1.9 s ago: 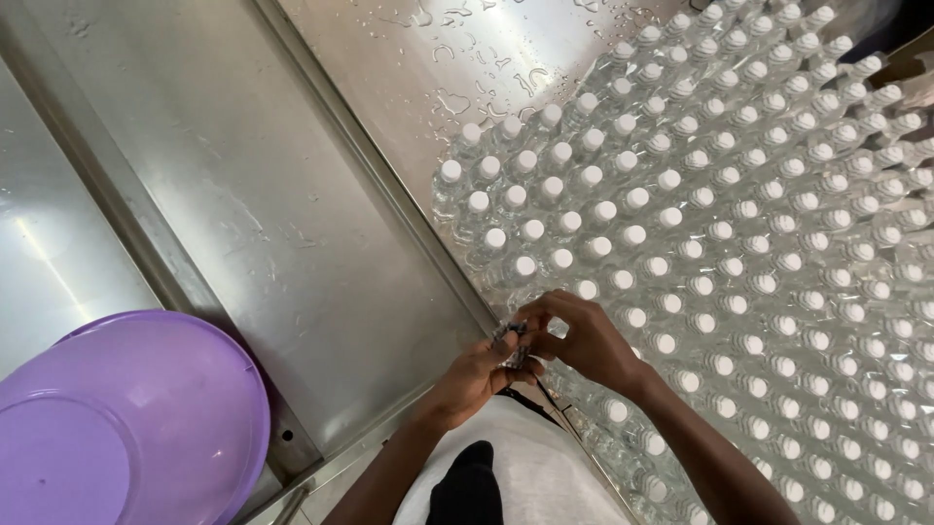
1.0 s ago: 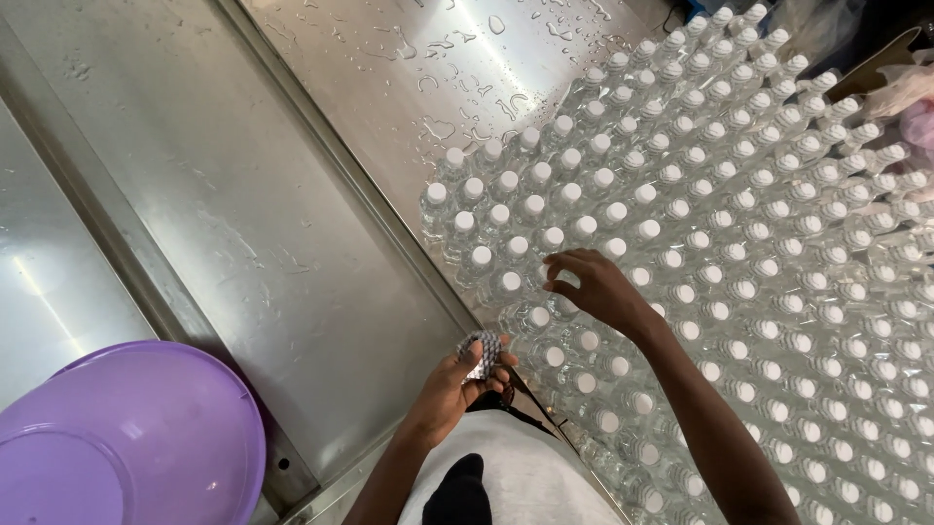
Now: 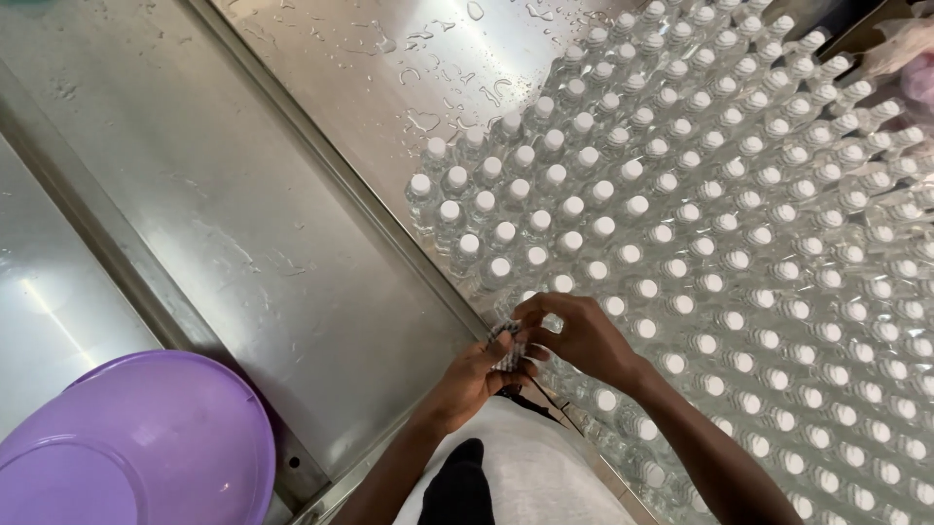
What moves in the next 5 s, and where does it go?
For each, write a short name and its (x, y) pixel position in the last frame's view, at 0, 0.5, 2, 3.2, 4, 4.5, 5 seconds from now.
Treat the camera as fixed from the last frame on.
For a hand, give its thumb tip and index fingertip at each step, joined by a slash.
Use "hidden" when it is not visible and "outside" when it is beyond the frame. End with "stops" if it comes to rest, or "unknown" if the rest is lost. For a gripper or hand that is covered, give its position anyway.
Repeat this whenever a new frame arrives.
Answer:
stack of printed plastic cap seals: (506, 347) (496, 343) (518, 342) (502, 339) (530, 343) (497, 341) (493, 342)
left hand: (507, 330)/(538, 345) (489, 332)/(519, 328) (522, 328)/(552, 337) (496, 325)/(525, 322) (531, 329)/(562, 337) (490, 326)/(519, 321) (486, 328)/(513, 322)
right hand: (523, 340)/(513, 318) (577, 220)/(572, 211) (537, 335)/(527, 309) (600, 231)/(607, 210) (548, 327)/(538, 307) (647, 178)/(643, 173) (642, 188)/(640, 177)

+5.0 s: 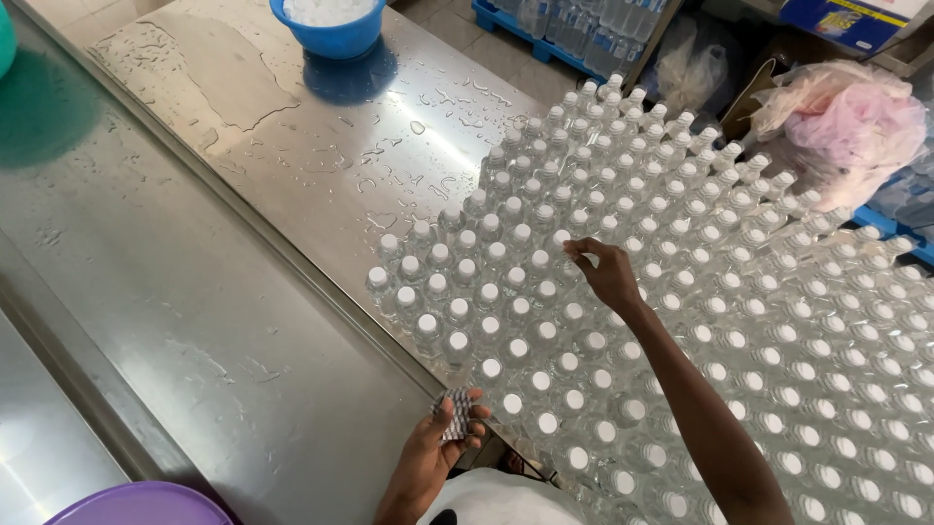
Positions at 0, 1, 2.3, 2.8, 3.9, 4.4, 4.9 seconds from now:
stack of printed plastic cap seals: (455, 414) (459, 416) (481, 402) (444, 408) (442, 402) (441, 401) (473, 397)
clear plastic cap seal: hidden hidden (521, 329) (558, 232) hidden hidden hidden
left hand: (445, 400)/(475, 392) (448, 402)/(478, 395) (472, 390)/(502, 386) (435, 396)/(465, 387) (432, 388)/(462, 381) (430, 390)/(461, 381) (470, 385)/(502, 382)
right hand: (570, 254)/(567, 245) (572, 274)/(574, 258) (523, 323)/(519, 318) (559, 226)/(551, 219) (565, 239)/(564, 222) (535, 245)/(543, 206) (489, 390)/(475, 369)

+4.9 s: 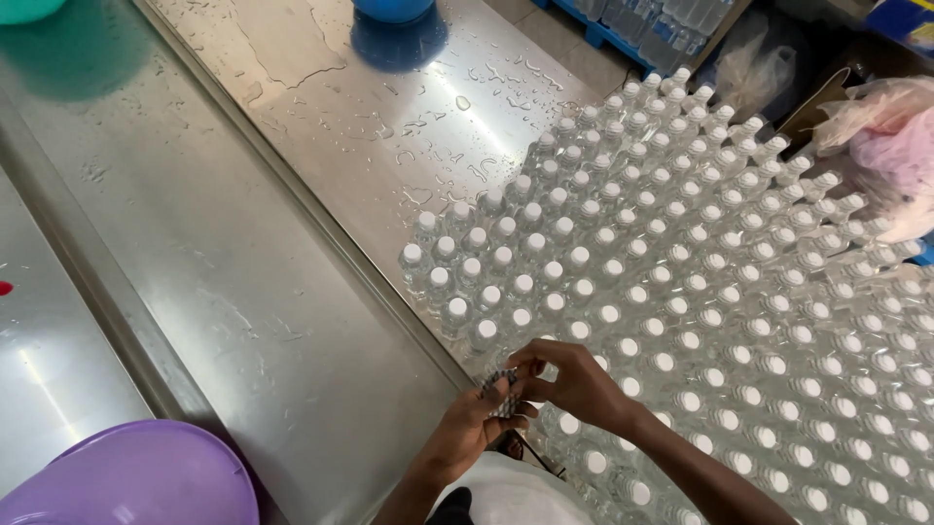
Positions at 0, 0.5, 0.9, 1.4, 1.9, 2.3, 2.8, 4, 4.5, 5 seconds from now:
stack of printed plastic cap seals: (502, 392) (491, 395) (475, 397) (479, 393) (482, 393) (482, 393) (502, 391) (482, 394) (481, 392) (484, 380)
clear plastic cap seal: hidden (559, 291) (585, 249) (593, 255) hidden hidden hidden hidden hidden hidden
left hand: (502, 380)/(532, 380) (487, 383)/(514, 376) (470, 385)/(500, 374) (473, 381)/(502, 374) (477, 380)/(505, 374) (477, 381)/(505, 373) (500, 377)/(533, 379) (476, 381)/(508, 377) (473, 381)/(506, 376) (472, 368)/(508, 358)
right hand: (519, 387)/(507, 364) (572, 283)/(562, 276) (583, 243)/(576, 234) (582, 262)/(587, 255) (580, 268)/(576, 238) (593, 263)/(587, 238) (524, 378)/(513, 360) (562, 259)/(553, 256) (558, 283)/(558, 269) (541, 310)/(539, 297)

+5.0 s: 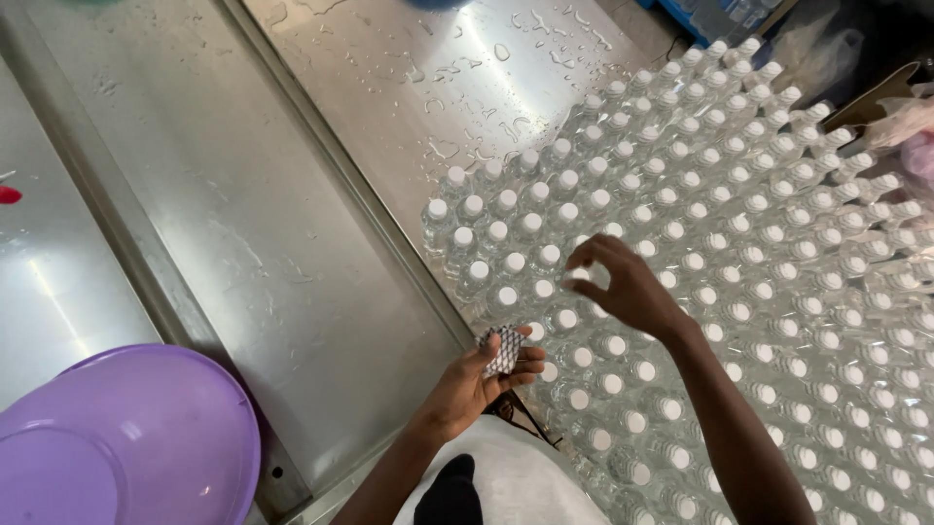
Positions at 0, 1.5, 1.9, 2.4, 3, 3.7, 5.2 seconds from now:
stack of printed plastic cap seals: (502, 350) (479, 360) (477, 357) (475, 359) (480, 359) (473, 366) (460, 354)
left hand: (492, 337)/(527, 330) (471, 347)/(506, 345) (467, 344)/(502, 342) (468, 344)/(500, 344) (473, 339)/(510, 337) (469, 355)/(504, 348) (452, 341)/(489, 336)
right hand: (568, 284)/(568, 271) (547, 237)/(540, 227) (557, 264)/(552, 252) (553, 267)/(540, 233) (542, 285)/(534, 264) (516, 271)/(512, 258) (494, 327)/(483, 307)

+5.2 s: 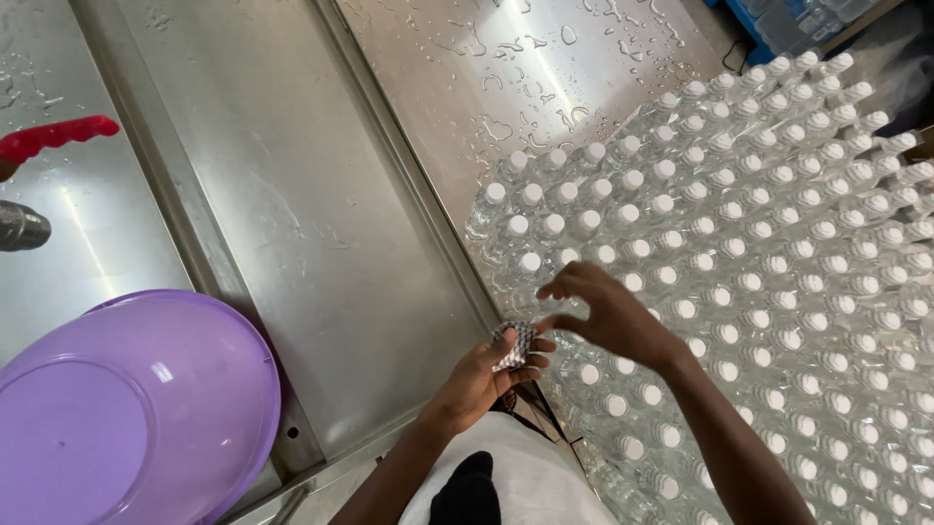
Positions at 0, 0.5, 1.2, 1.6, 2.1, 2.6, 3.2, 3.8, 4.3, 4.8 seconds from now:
stack of printed plastic cap seals: (512, 346) (516, 350) (491, 344) (489, 344) (491, 341) (503, 347) (470, 341) (474, 339) (504, 335) (511, 342)
clear plastic cap seal: hidden (532, 324) (536, 262) hidden hidden hidden hidden hidden hidden hidden
clear plastic cap seal: hidden hidden hidden hidden hidden (511, 323) (512, 224) (523, 225) hidden hidden
left hand: (509, 332)/(542, 331) (514, 334)/(545, 346) (484, 331)/(516, 325) (484, 330)/(517, 326) (487, 327)/(520, 322) (499, 332)/(530, 347) (461, 331)/(497, 319) (467, 328)/(499, 322) (500, 325)/(527, 323) (505, 332)/(534, 334)
right hand: (548, 323)/(539, 301) (534, 334)/(527, 313) (537, 267)/(533, 259) (536, 276)/(522, 252) (524, 288)/(516, 260) (517, 330)/(509, 310) (517, 219)/(507, 212) (520, 236)/(514, 221) (516, 333)/(502, 308) (536, 303)/(531, 287)

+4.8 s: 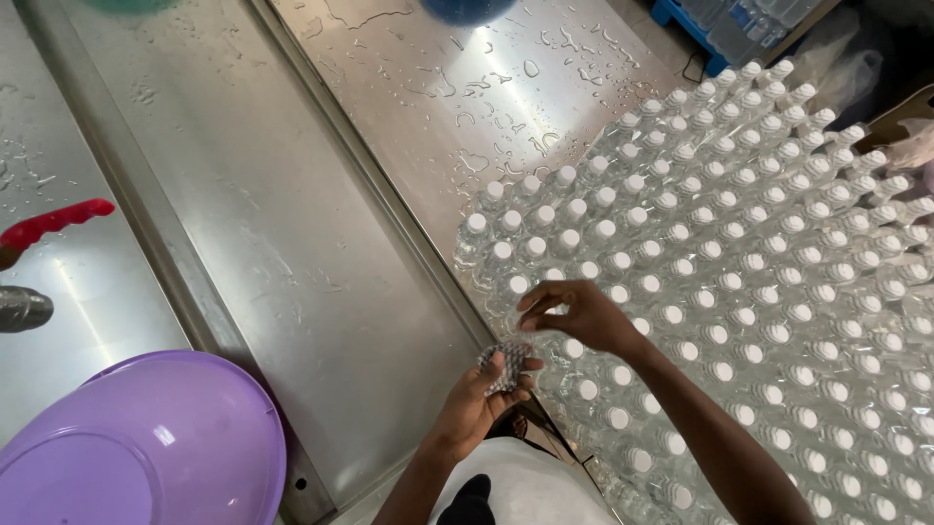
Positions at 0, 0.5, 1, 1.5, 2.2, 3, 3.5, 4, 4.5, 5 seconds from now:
stack of printed plastic cap seals: (505, 366) (476, 370) (484, 368) (480, 368) (481, 363) (505, 367) (489, 368) (493, 364) (512, 355) (526, 364)
clear plastic cap seal: (524, 331) (527, 243) (536, 243) (533, 248) hidden hidden hidden hidden hidden hidden
clear plastic cap seal: hidden hidden hidden hidden hidden (530, 335) (568, 233) (579, 240) hidden hidden
left hand: (498, 358)/(528, 356) (469, 360)/(500, 348) (478, 355)/(506, 345) (474, 358)/(501, 350) (476, 354)/(503, 344) (501, 356)/(530, 353) (486, 358)/(514, 348) (488, 352)/(516, 344) (509, 344)/(538, 336) (522, 351)/(553, 359)
right hand: (525, 325)/(519, 310) (527, 236)/(521, 228) (549, 239)/(528, 232) (552, 245)/(520, 240) (545, 260)/(520, 238) (531, 332)/(521, 319) (567, 230)/(559, 218) (572, 250)/(571, 235) (554, 307)/(544, 287) (556, 326)/(547, 312)

